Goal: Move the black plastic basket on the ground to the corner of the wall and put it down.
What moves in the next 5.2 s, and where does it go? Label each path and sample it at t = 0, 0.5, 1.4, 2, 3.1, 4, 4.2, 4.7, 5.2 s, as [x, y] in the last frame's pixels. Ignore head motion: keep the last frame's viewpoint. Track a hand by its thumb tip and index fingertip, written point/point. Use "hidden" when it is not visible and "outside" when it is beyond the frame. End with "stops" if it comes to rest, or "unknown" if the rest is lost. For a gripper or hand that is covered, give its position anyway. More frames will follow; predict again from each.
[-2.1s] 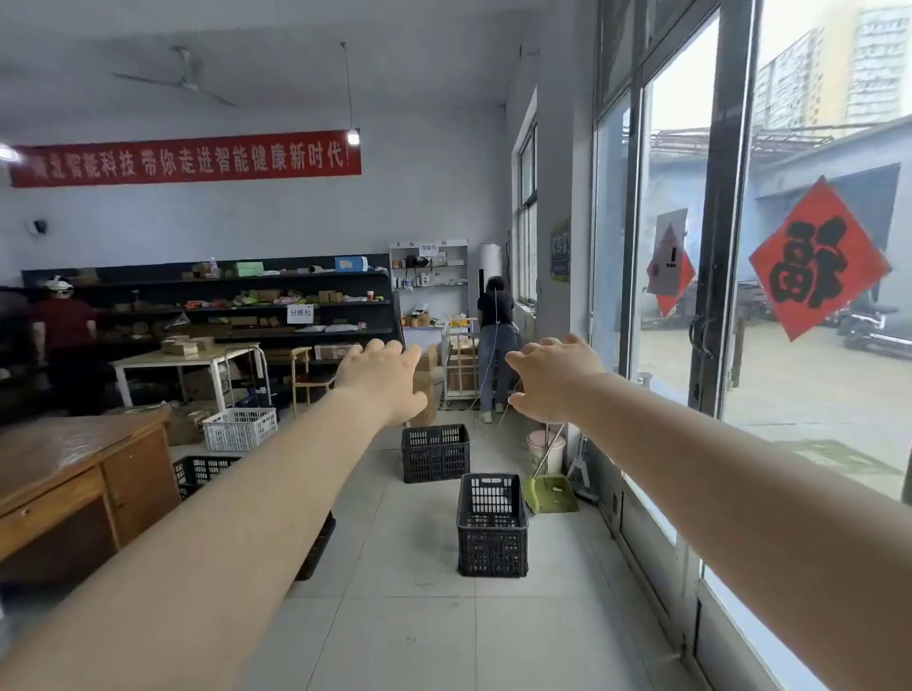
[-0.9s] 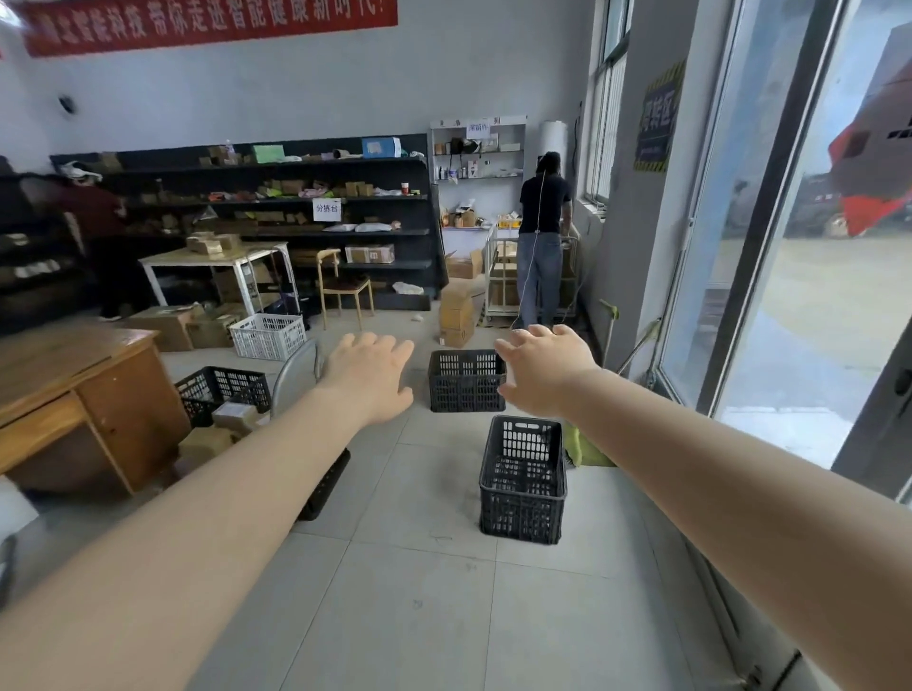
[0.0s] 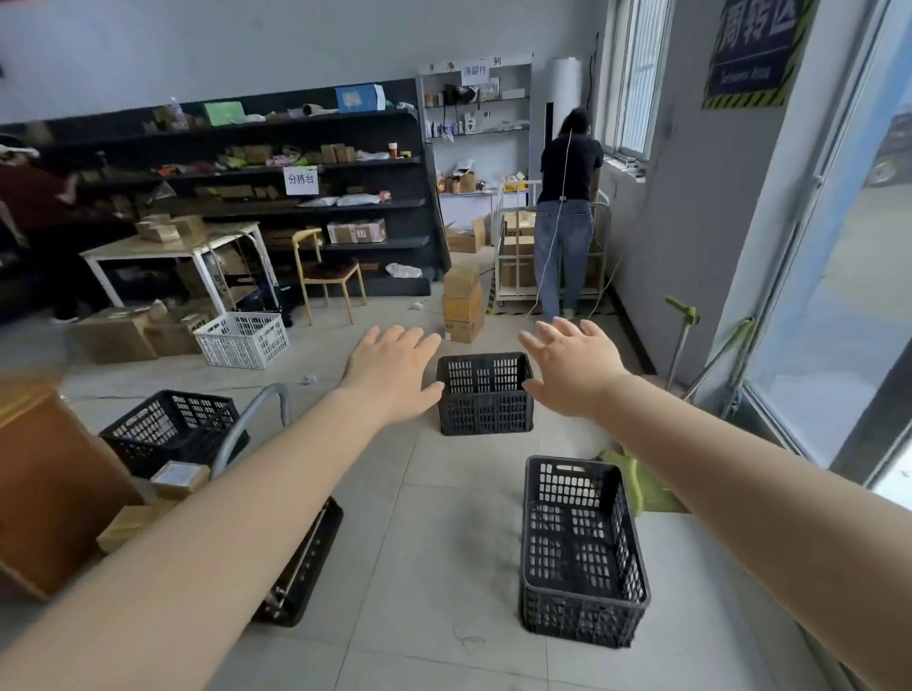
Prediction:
black plastic basket with oblong holes: [580, 551] [580, 551] [580, 551] [580, 551] [571, 546] [566, 532] [568, 509] [566, 457] [586, 498]
left hand: [446, 376]/[440, 326] [435, 291]/[433, 262] [533, 272]/[546, 255] [612, 324]/[631, 318] [572, 471]/[580, 467] [596, 448]/[587, 456] [605, 422]/[595, 430] [620, 367]/[606, 376] [671, 404]/[652, 400]
right hand: [519, 374]/[517, 322] [492, 292]/[495, 261] [563, 295]/[582, 282] [630, 364]/[661, 362] [575, 572]/[597, 602] [595, 595]/[573, 581] [588, 566]/[567, 548] [554, 490]/[538, 478] [537, 536]/[529, 517]

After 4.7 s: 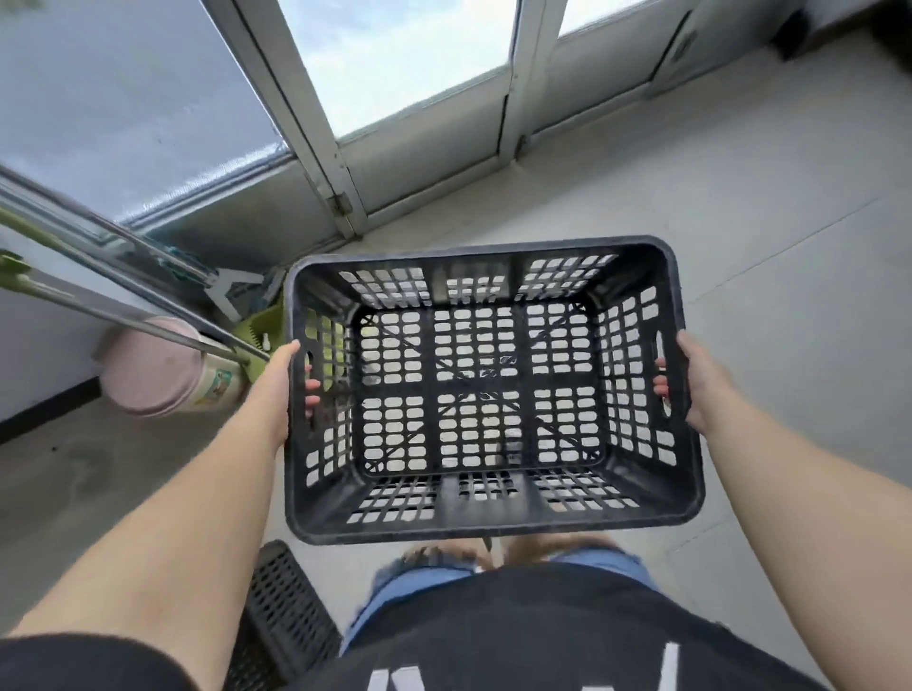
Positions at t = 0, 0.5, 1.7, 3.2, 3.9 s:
black plastic basket with oblong holes: [484, 389] [616, 308] outside outside outside
left hand: [298, 339]/[320, 367] [437, 203]/[435, 235] outside outside outside
right hand: [675, 329]/[658, 365] [830, 288]/[796, 318] outside outside outside

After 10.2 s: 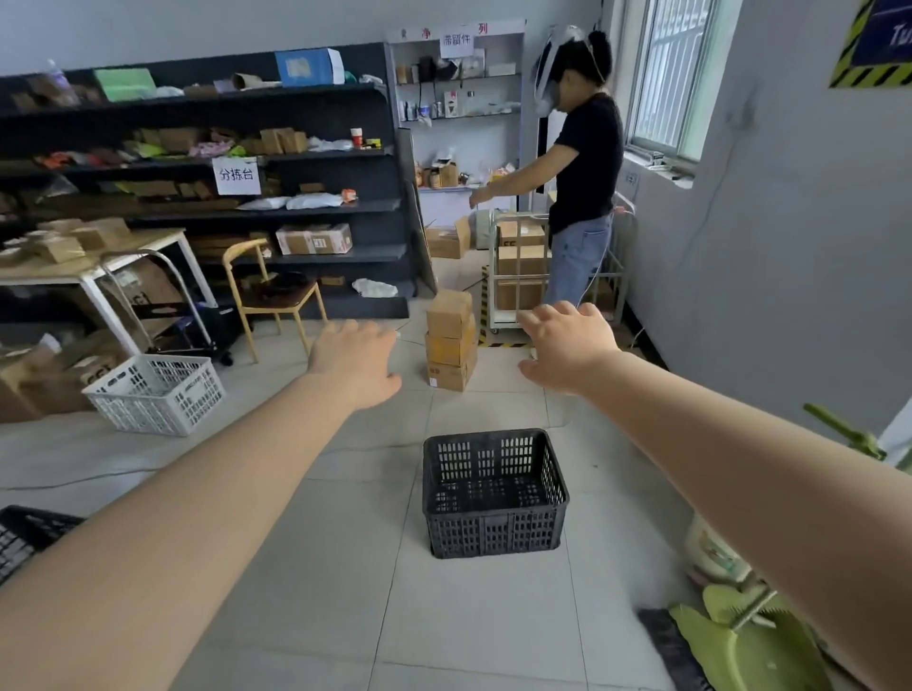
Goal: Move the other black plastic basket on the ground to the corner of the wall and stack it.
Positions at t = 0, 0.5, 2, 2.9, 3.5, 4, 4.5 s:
black plastic basket with square holes: [493, 493] [493, 493] [493, 497] [492, 488] [520, 422] [571, 399] [628, 400]
left hand: [398, 367]/[386, 334] [445, 337]/[432, 319] [427, 472]/[418, 482] [414, 453]/[428, 465] [434, 366]/[444, 382] [507, 314]/[501, 338] [585, 303]/[571, 323]
right hand: [516, 354]/[521, 316] [537, 334]/[537, 312] [544, 462]/[556, 466] [562, 438]/[552, 451] [617, 373]/[603, 392] [695, 376]/[669, 395] [760, 396]/[727, 414]

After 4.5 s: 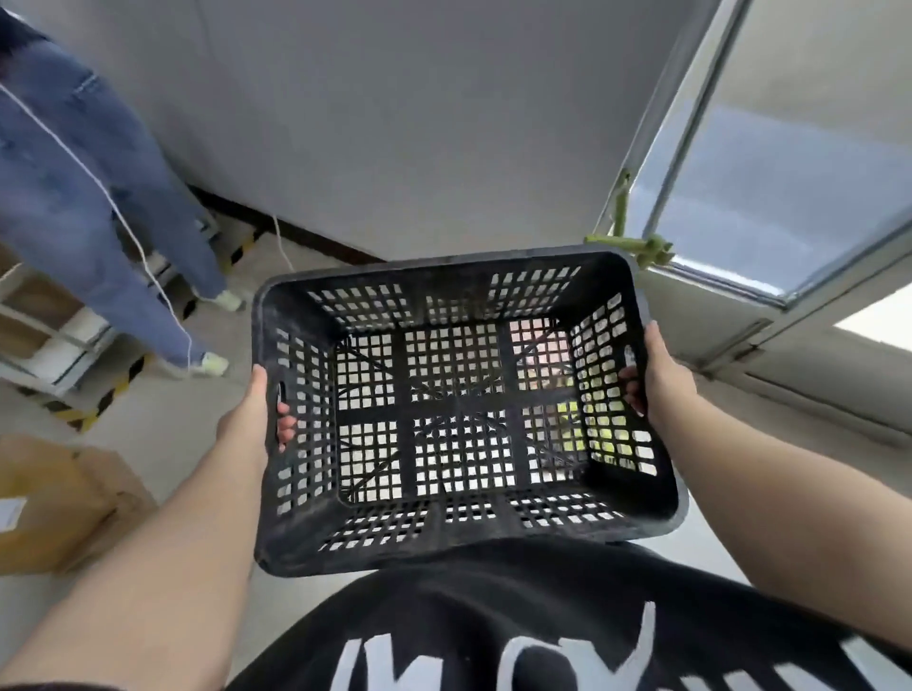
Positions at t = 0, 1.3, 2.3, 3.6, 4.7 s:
black plastic basket with square holes: [462, 412] [833, 653] outside outside outside
left hand: [257, 356]/[280, 409] [818, 415]/[769, 455] outside outside outside
right hand: [648, 321]/[625, 367] outside outside unknown

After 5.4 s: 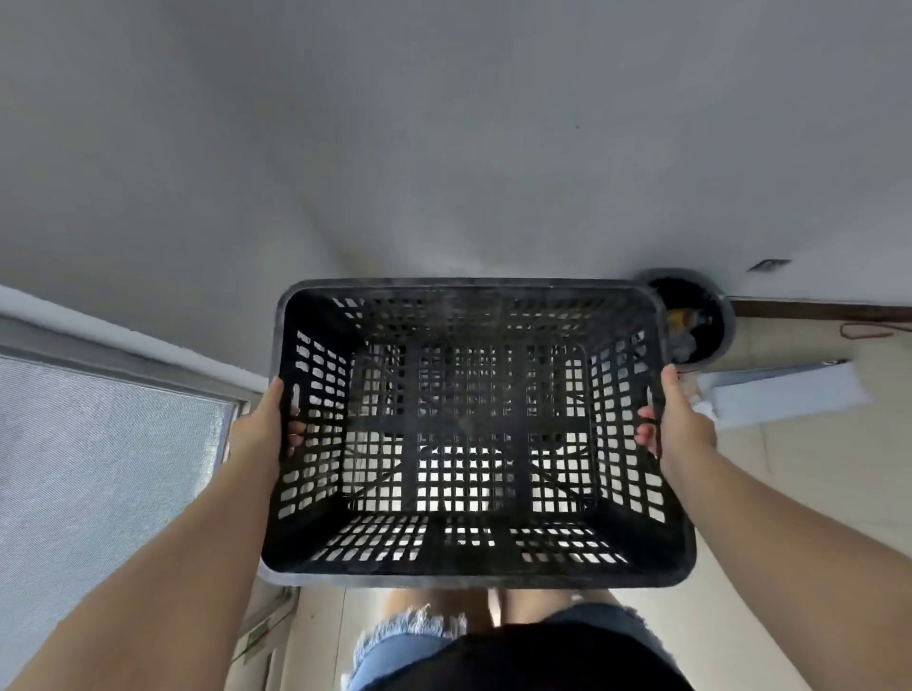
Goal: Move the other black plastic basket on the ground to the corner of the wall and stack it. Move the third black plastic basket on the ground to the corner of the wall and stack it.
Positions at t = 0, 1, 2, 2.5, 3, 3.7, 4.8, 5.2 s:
black plastic basket with square holes: [472, 430] [466, 352] [465, 349] [466, 347] [465, 346] [464, 346] [462, 357] [462, 357]
left hand: [282, 378]/[297, 411] [347, 331]/[359, 351] [350, 320]/[363, 344] [346, 321]/[358, 344] [344, 319]/[357, 343] [349, 317]/[361, 340] [382, 284]/[371, 262] [461, 78]/outside
right hand: [667, 363]/[651, 406] [597, 318]/[584, 352] [597, 316]/[584, 349] [594, 313]/[579, 346] [593, 317]/[576, 349] [593, 314]/[577, 349] [529, 273]/[548, 236] [685, 83]/[742, 2]

